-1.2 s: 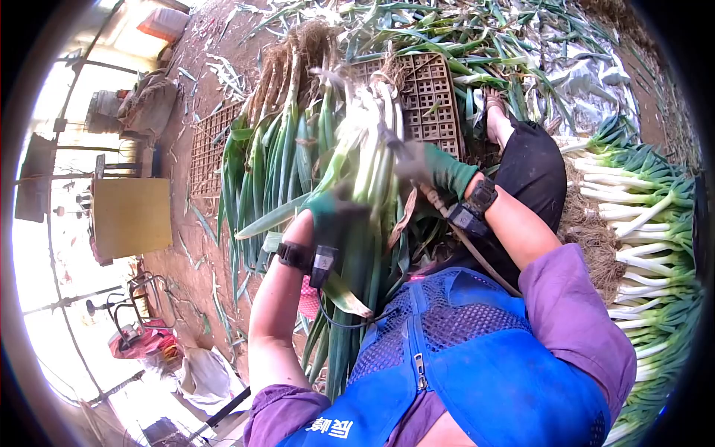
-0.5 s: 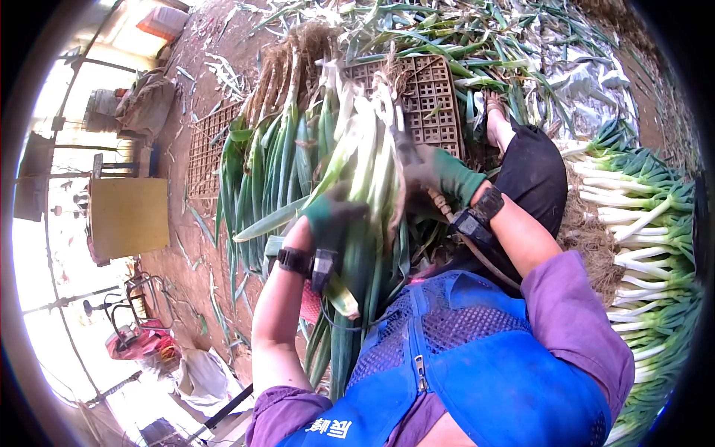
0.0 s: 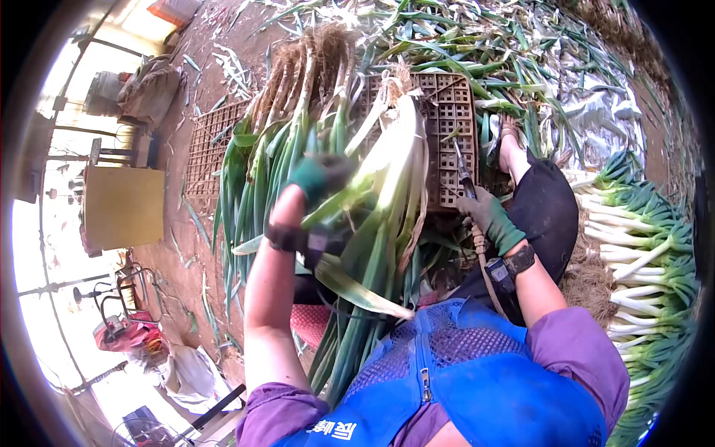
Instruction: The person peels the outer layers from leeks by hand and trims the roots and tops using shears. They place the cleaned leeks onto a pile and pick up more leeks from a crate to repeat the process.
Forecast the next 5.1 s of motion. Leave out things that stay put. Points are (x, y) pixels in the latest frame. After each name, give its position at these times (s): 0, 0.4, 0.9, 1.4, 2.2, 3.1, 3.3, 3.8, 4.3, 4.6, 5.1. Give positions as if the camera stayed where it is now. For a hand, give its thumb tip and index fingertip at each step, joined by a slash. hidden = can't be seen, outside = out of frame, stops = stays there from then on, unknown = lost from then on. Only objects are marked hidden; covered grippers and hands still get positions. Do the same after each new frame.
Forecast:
air nozzle tool with hose: (467, 188) (449, 183) (451, 187) (450, 201) (409, 219) (400, 145) (405, 159) (452, 170) stops
leek with green leaves: (363, 184) (363, 184) (363, 184) (363, 184) hidden hidden hidden hidden (337, 213) (272, 223) (244, 220)
leek with green leaves: (293, 151) (297, 139) (269, 143) (296, 176) (357, 200) (353, 194) (353, 197) (369, 192) (326, 227) (258, 242) (230, 233)
leek with dry outer skin: (397, 190) (397, 190) (397, 190) (397, 190) (397, 190) (397, 190) (397, 190) (397, 190) (392, 204) (390, 213) (383, 209)
left hand: (356, 163)/(351, 168) (310, 139)/(280, 123) (276, 165)/(265, 145) (309, 195)/(297, 170) (350, 189)/(341, 185) (336, 216)/(346, 207) (340, 199)/(345, 200) (388, 191)/(377, 185) (357, 194)/(354, 174) (279, 212)/(278, 191) (240, 200)/(250, 195)
right hand: (456, 200)/(460, 201) (440, 209)/(454, 199) (445, 209)/(456, 200) (443, 227)/(446, 220) (409, 241)/(414, 231) (393, 158)/(406, 170) (400, 178)/(410, 174) (419, 190)/(416, 190) (361, 209)/(341, 193) (409, 192)/(405, 195) (388, 200)/(389, 193)

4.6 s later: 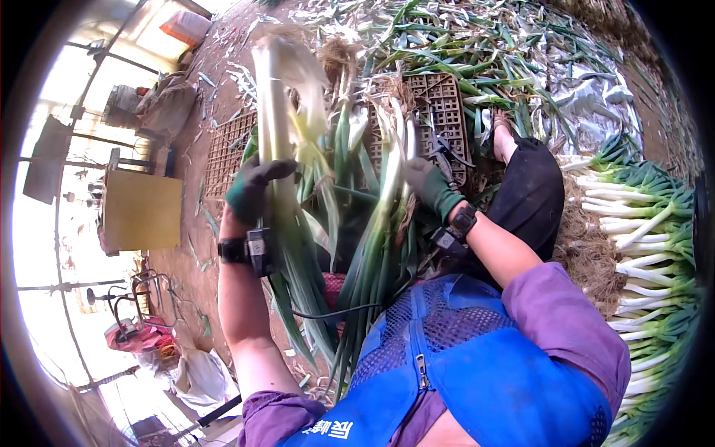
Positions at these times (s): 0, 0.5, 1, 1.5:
leek with green leaves: (284, 184) (261, 187) (299, 183) (302, 186)
leek with green leaves: (271, 188) (248, 189) (282, 185) (284, 188)
leek with dry outer skin: (389, 192) (385, 195) (354, 187) (329, 195)
left hand: (289, 165)/(289, 156) (259, 164)/(266, 163) (308, 157)/(305, 156) (296, 157)/(302, 153)
right hand: (402, 168)/(400, 172) (388, 183)/(389, 178) (352, 158)/(351, 157) (319, 178)/(314, 171)

